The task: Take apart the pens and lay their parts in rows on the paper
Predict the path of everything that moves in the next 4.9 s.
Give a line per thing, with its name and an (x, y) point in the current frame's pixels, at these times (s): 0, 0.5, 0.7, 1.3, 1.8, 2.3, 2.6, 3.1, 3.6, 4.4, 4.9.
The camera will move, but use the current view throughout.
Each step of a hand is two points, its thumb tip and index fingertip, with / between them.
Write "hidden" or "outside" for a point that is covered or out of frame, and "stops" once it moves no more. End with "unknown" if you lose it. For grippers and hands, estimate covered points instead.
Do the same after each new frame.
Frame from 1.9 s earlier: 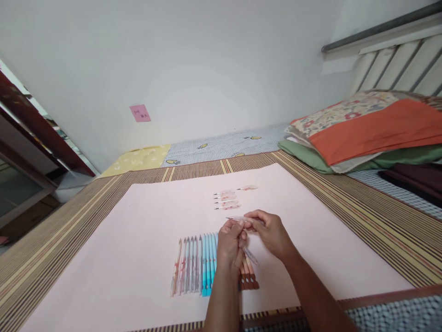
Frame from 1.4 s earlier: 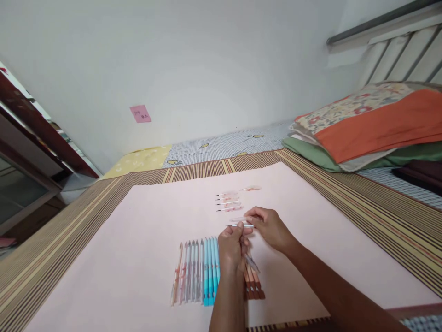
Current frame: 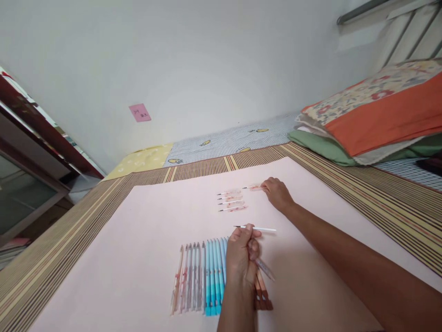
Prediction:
white ink refill: (255, 228) (255, 228) (253, 227) (256, 223) (257, 192) (255, 192) (253, 192) (248, 193) (247, 193) (248, 192) (254, 191)
pink patterned pen barrel: (265, 268) (264, 268) (264, 267) (266, 267) (266, 268) (268, 269) (269, 270) (269, 270) (268, 269) (269, 270) (260, 256)
left hand: (253, 222)/(249, 230) (254, 223)/(249, 231) (253, 222)/(248, 230) (254, 222)/(249, 226) (254, 223)/(250, 226) (257, 224)/(253, 227) (258, 224)/(254, 227) (258, 225)/(255, 227) (257, 224)/(255, 227) (258, 224)/(256, 228) (243, 220)/(245, 223)
right hand: (264, 187)/(262, 190) (264, 187)/(262, 190) (264, 188)/(261, 190) (270, 216)/(268, 222) (268, 190)/(266, 193) (267, 189)/(265, 192) (262, 190)/(262, 192) (254, 192)/(252, 193) (250, 191)/(249, 195) (251, 190)/(250, 194) (258, 212)/(257, 215)

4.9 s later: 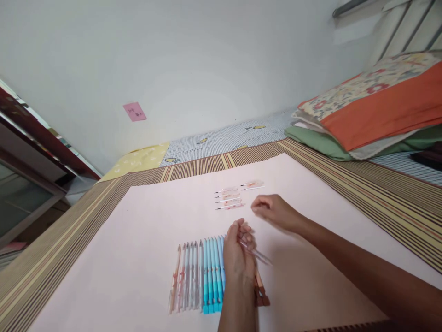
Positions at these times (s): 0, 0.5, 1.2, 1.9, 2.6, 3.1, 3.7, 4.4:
pink patterned pen barrel: (257, 254) (252, 240) (259, 190) (256, 188) stops
left hand: (240, 218)/(242, 221) (228, 218)/(234, 218) (227, 219)/(234, 217) (231, 220)/(239, 218) (234, 220)/(240, 218) stops
right hand: (254, 209)/(254, 213) (256, 243)/(251, 243) (263, 191)/(260, 190) (259, 185)/(259, 189) (258, 185)/(258, 188) (260, 185)/(259, 187) stops

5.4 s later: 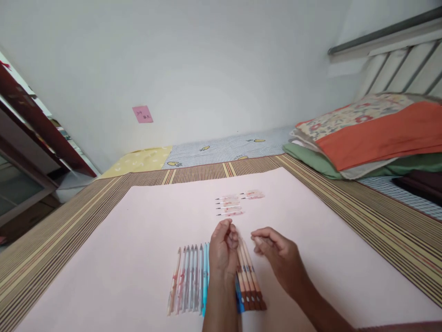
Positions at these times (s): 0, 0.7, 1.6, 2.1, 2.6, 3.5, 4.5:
cream patterned pen barrel: (174, 285) hidden (172, 260) (242, 219) (258, 221) (260, 222) (261, 224)
left hand: (232, 219)/(231, 223) (200, 221)/(198, 239) (171, 265)/(163, 274) (231, 220)/(223, 220) (245, 229)/(237, 224) (242, 229)/(237, 232) (233, 223)/(240, 234)
right hand: (256, 236)/(253, 236) (268, 217)/(263, 218) (275, 212)/(271, 213) (272, 211)/(256, 217) (254, 221)/(248, 224) (249, 222)/(248, 232) (252, 223)/(248, 228)

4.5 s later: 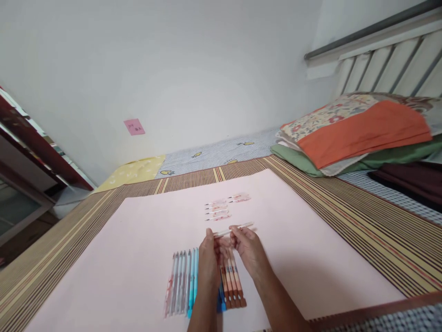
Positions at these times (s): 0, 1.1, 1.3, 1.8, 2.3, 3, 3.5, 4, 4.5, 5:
cream patterned pen barrel: (240, 227) (239, 229) (241, 229) (251, 225) (223, 242) (216, 262) (217, 263) (218, 263) (223, 266) (224, 269)
white ink refill: hidden (224, 235) (222, 235) (224, 230) (213, 223) (209, 223) (221, 219) (238, 206) (240, 221) (241, 217)
translucent cream pen grip section: hidden (216, 238) (210, 239) (207, 237) (204, 234) (202, 233) (209, 229) (211, 228) (218, 232) (231, 220)
left hand: (214, 228)/(223, 238) (218, 231)/(216, 242) (213, 230)/(214, 242) (205, 229)/(205, 240) (203, 231)/(203, 234) (199, 228)/(202, 235) (207, 230)/(206, 237) (207, 231)/(205, 239) (216, 231)/(212, 242) (218, 231)/(218, 236)
right hand: (232, 227)/(232, 232) (232, 227)/(233, 231) (232, 227)/(233, 231) (243, 222)/(243, 225) (220, 236)/(222, 238) (219, 228)/(221, 227) (227, 210)/(229, 213) (250, 201)/(250, 204) (229, 221)/(226, 219) (237, 222)/(232, 222)

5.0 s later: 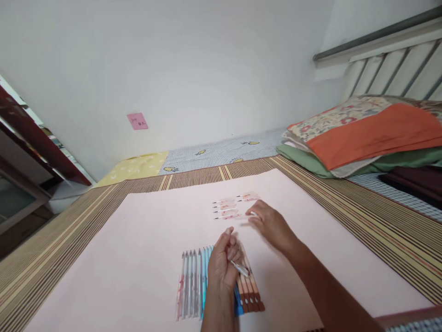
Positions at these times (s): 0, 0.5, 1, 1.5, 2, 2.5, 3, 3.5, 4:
white ink refill: (254, 215) hidden hidden hidden (262, 194) (252, 204) (252, 204) (251, 204) (248, 204)
translucent cream pen grip section: (244, 218) (253, 202) stops
right hand: (250, 220)/(245, 220) (260, 200)/(257, 202) (259, 200)/(256, 201) (258, 198)/(256, 202) (262, 185)/(258, 192) (258, 201)/(258, 203) (264, 201)/(263, 201) (261, 200)/(262, 203) (255, 203)/(257, 205)

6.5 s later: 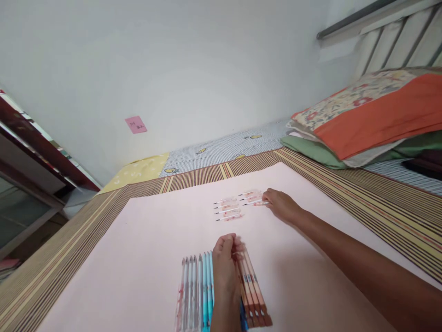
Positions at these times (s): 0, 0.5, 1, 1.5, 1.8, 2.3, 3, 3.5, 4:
right hand: (269, 204)/(265, 204) (269, 202)/(267, 206) (267, 199)/(265, 204) (264, 200)/(265, 205) (264, 199)/(263, 205) (277, 199)/(272, 197) (265, 201)/(267, 199) stops

